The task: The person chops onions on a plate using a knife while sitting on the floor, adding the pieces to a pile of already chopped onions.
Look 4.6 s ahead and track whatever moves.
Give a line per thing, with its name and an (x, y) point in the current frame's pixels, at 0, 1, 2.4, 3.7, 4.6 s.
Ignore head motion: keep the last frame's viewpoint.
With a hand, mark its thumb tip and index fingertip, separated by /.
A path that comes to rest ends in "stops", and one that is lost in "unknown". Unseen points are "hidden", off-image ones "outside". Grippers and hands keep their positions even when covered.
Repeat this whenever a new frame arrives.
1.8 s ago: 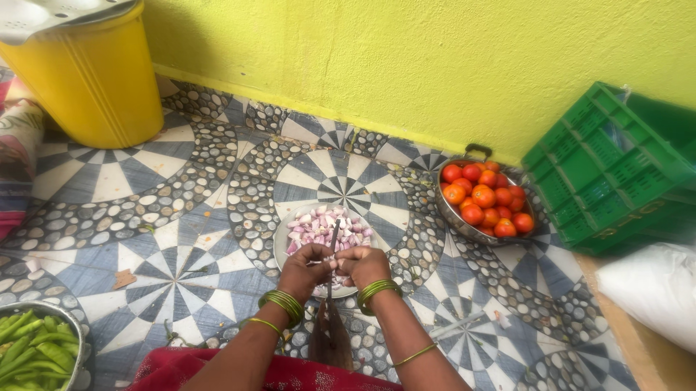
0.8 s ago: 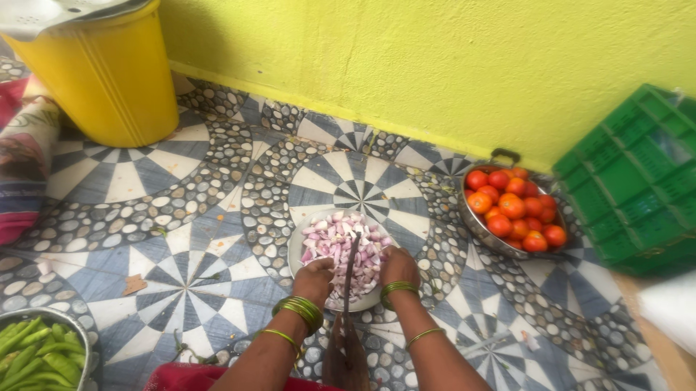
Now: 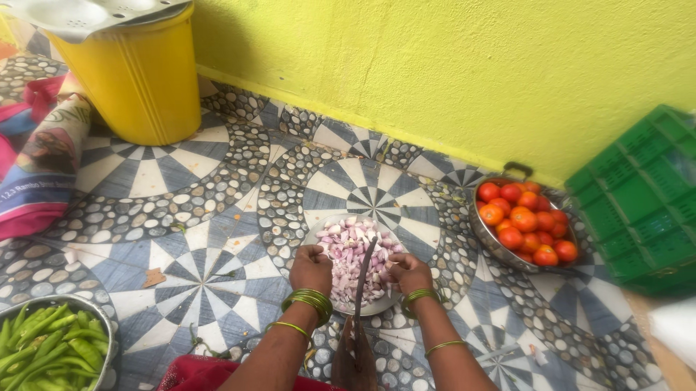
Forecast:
red onion piece: (389, 266) (367, 277) (365, 292) (366, 285) hidden
left hand: (325, 257)/(320, 251) (361, 278)/(361, 276) (369, 289)/(361, 283) (368, 285)/(362, 281) (347, 281)/(348, 272)
right hand: (388, 265)/(390, 260) (371, 278)/(369, 271) (368, 285)/(365, 283) (369, 283)/(367, 279) (389, 276)/(386, 266)

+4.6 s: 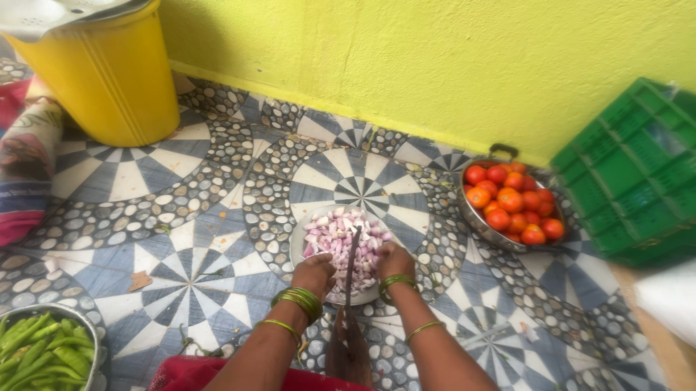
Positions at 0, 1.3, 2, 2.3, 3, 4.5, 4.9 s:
left hand: (334, 267)/(334, 259) (351, 271)/(349, 259) (353, 276)/(349, 267) (354, 274)/(349, 263) (355, 275)/(349, 267) (348, 278)/(346, 273) (336, 276)/(338, 269)
right hand: (375, 260)/(373, 250) (359, 270)/(357, 257) (356, 274)/(351, 270) (358, 269)/(353, 264) (356, 269)/(352, 264) (355, 273)/(352, 271) (365, 275)/(362, 269)

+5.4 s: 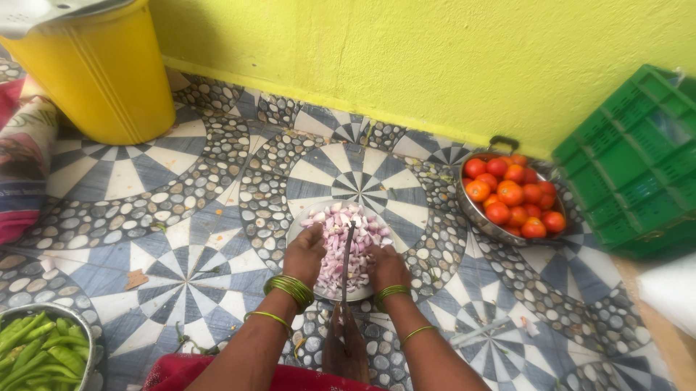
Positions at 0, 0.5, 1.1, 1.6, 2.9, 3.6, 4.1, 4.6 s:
red onion piece: hidden hidden hidden hidden (352, 251) (352, 258) (346, 274) (348, 262)
left hand: (324, 249)/(323, 227) (314, 232)/(310, 220) (316, 240)/(312, 230) (310, 242)/(306, 232) (345, 255)/(345, 254) (344, 261)/(343, 258) (349, 269)/(344, 265) (349, 267)/(344, 261)
right hand: (371, 265)/(368, 257) (373, 258)/(374, 256) (370, 257)/(375, 254) (410, 243)/(412, 232) (356, 253)/(354, 242) (351, 257)/(352, 252) (352, 266)/(351, 261) (353, 259)/(351, 254)

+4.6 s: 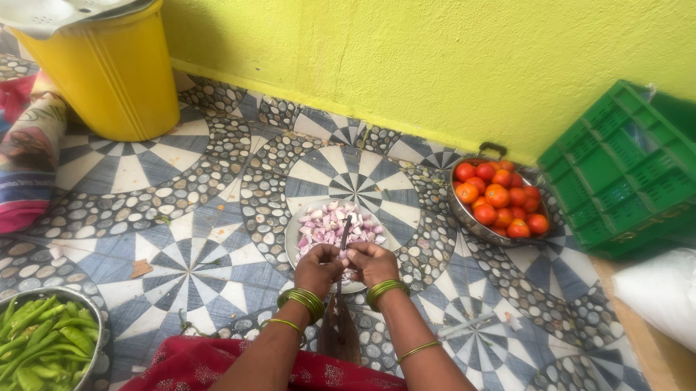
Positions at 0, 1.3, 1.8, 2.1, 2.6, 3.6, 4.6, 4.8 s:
left hand: (345, 262)/(340, 256) (347, 260)/(342, 255) (346, 264)/(341, 258) (341, 254)/(340, 248) (342, 258)/(338, 253) (340, 264)/(339, 257) (322, 232)/(323, 224) (324, 228)/(318, 217)
right hand: (349, 254)/(347, 250) (351, 251)/(349, 248) (350, 259)/(347, 256) (351, 248)/(349, 246) (351, 255)/(348, 255) (347, 260)/(346, 261) (356, 220)/(356, 209) (362, 227)/(367, 221)

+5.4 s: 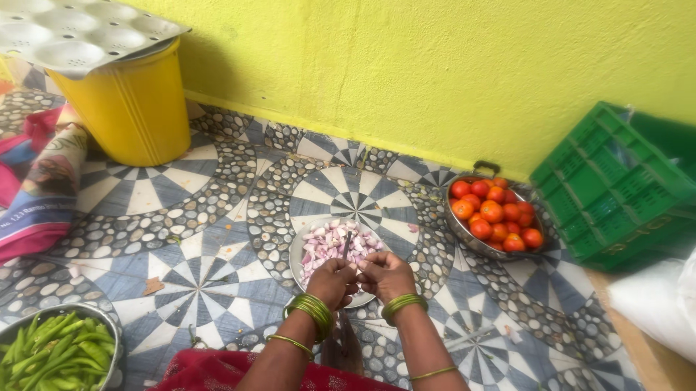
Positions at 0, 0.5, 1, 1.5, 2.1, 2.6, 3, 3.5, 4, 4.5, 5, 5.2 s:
red onion piece: (358, 269) (348, 267) (347, 270) (345, 279) (345, 281) (347, 273) (344, 268) (346, 273) (345, 274) (345, 269) (341, 280) hidden
left hand: (353, 266)/(352, 266) (348, 268)/(346, 265) (348, 271)/(344, 265) (347, 278)/(342, 275) (347, 280)/(343, 275) (350, 273)/(345, 267) (346, 269)/(343, 262) (348, 274)/(343, 271) (347, 272)/(344, 268) (346, 269)/(344, 265) (340, 278)/(340, 274) (333, 274)/(334, 264)
right hand: (364, 264)/(366, 260) (355, 264)/(354, 259) (355, 267)/(354, 260) (353, 274)/(352, 271) (352, 276)/(350, 273) (355, 268)/(352, 265) (353, 263)/(352, 260) (353, 271)/(350, 269) (352, 272)/(350, 270) (350, 268)/(349, 265) (346, 284)/(345, 283) (347, 266)/(343, 262)

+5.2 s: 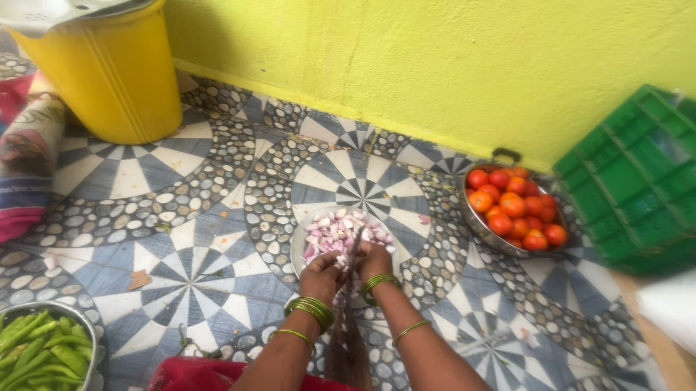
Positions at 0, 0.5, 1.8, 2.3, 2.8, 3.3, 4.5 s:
red onion piece: hidden (324, 219) (357, 258) (358, 259) (359, 262) (358, 274) (360, 263)
left hand: (339, 264)/(340, 253) (327, 247)/(322, 241) (357, 259)/(354, 255) (361, 259)/(358, 251) (360, 263)/(356, 257) (360, 272)/(354, 267) (361, 264)/(355, 257)
right hand: (354, 255)/(349, 251) (329, 225)/(328, 216) (368, 256)/(366, 250) (368, 255)/(366, 249) (367, 258)/(363, 253) (363, 270)/(359, 268) (370, 259)/(369, 256)

